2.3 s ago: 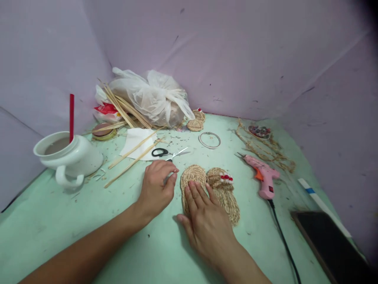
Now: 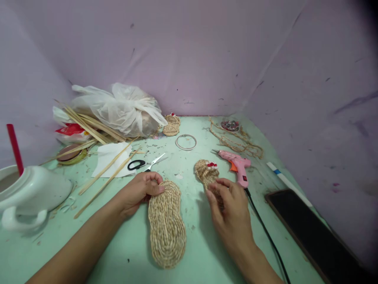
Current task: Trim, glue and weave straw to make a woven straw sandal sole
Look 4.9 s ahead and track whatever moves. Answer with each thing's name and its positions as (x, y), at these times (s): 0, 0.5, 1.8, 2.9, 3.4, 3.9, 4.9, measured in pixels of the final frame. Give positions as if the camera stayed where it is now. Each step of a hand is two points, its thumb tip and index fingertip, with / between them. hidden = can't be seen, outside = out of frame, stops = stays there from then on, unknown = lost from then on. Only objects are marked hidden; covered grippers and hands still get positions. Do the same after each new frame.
plain woven straw sole: (167, 223) (175, 234) (182, 234) (184, 222) (177, 193) (177, 197) (176, 193)
straw sandal with red and white trim: (210, 177) (213, 181) (213, 181) (213, 181) (214, 183) (210, 183) hidden
left hand: (168, 189)/(160, 186) (177, 199)/(169, 194) (188, 202)/(184, 199) (178, 205)/(174, 204) (168, 184)/(164, 184) (170, 186)/(163, 187) unknown
right hand: (211, 193)/(209, 188) (197, 202)/(190, 202) (188, 213)/(187, 203) (192, 210)/(188, 194) (214, 196)/(222, 181) (212, 197)/(218, 177) unknown

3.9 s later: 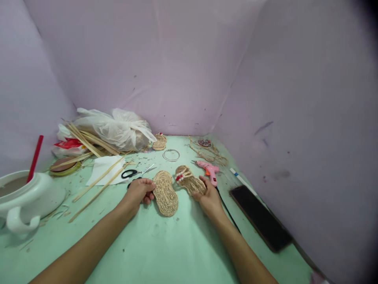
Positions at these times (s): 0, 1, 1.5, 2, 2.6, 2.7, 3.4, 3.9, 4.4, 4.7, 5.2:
plain woven straw sole: (165, 193) (164, 192) (164, 191) (167, 193) (168, 201) (169, 201) (173, 207) (171, 206) (174, 207) (173, 205) (171, 205)
straw sandal with red and white trim: (190, 181) outside hidden hidden hidden hidden hidden hidden hidden hidden hidden
right hand: (191, 191)/(196, 177) outside unknown

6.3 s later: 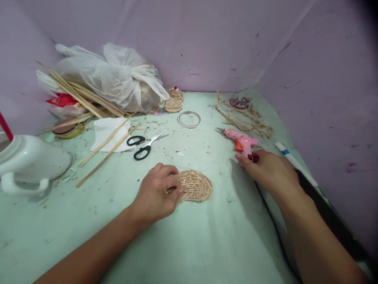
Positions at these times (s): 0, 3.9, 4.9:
pink hot glue gun: (243, 142) hidden (225, 198)

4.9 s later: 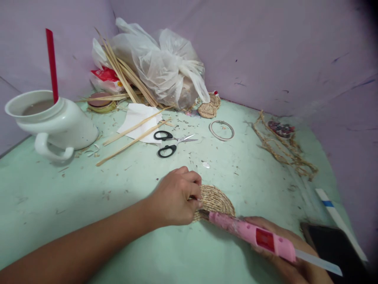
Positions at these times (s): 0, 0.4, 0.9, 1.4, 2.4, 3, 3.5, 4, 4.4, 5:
pink hot glue gun: (259, 237) (254, 237) (251, 235) (268, 242) hidden (272, 173) stops
left hand: (198, 202)/(199, 208) (197, 202)/(200, 206) (196, 202)/(200, 207) (193, 198)/(199, 209) (192, 197)/(198, 208) (195, 222)/(205, 187) (199, 215)/(207, 193) (196, 215)/(209, 198) (196, 214)/(207, 197) (195, 212)/(207, 198)
right hand: (261, 245)/(247, 227) (264, 248)/(247, 225) (265, 245)/(245, 222) (282, 257)/(262, 231) unknown

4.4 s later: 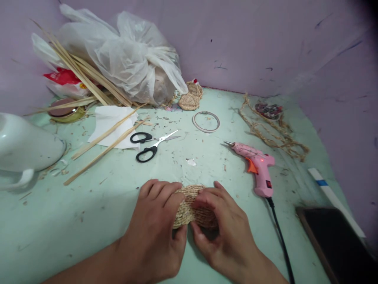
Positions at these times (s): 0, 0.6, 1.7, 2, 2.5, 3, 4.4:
left hand: (181, 223)/(190, 202) (179, 221)/(189, 204) (178, 219)/(190, 204) (179, 219)/(191, 207) (180, 218)/(188, 209) (179, 219)/(188, 208) (178, 222)/(185, 214)

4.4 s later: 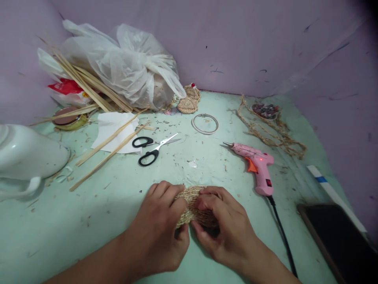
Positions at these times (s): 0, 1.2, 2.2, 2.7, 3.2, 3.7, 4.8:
plain woven straw sole: (190, 206) (191, 206) (190, 205) (191, 205) (191, 205) (190, 200) (228, 144)
left hand: (182, 223)/(188, 215) (182, 222)/(188, 217) (184, 222)/(188, 215) (184, 221)/(188, 215) (183, 223)/(187, 216) (180, 214)/(186, 208) (200, 174)/(198, 175)
right hand: (200, 221)/(198, 210) (200, 220)/(202, 211) (200, 221)/(200, 215) (200, 221)/(200, 216) (201, 220)/(201, 216) (199, 215)/(199, 213) (238, 178)/(251, 196)

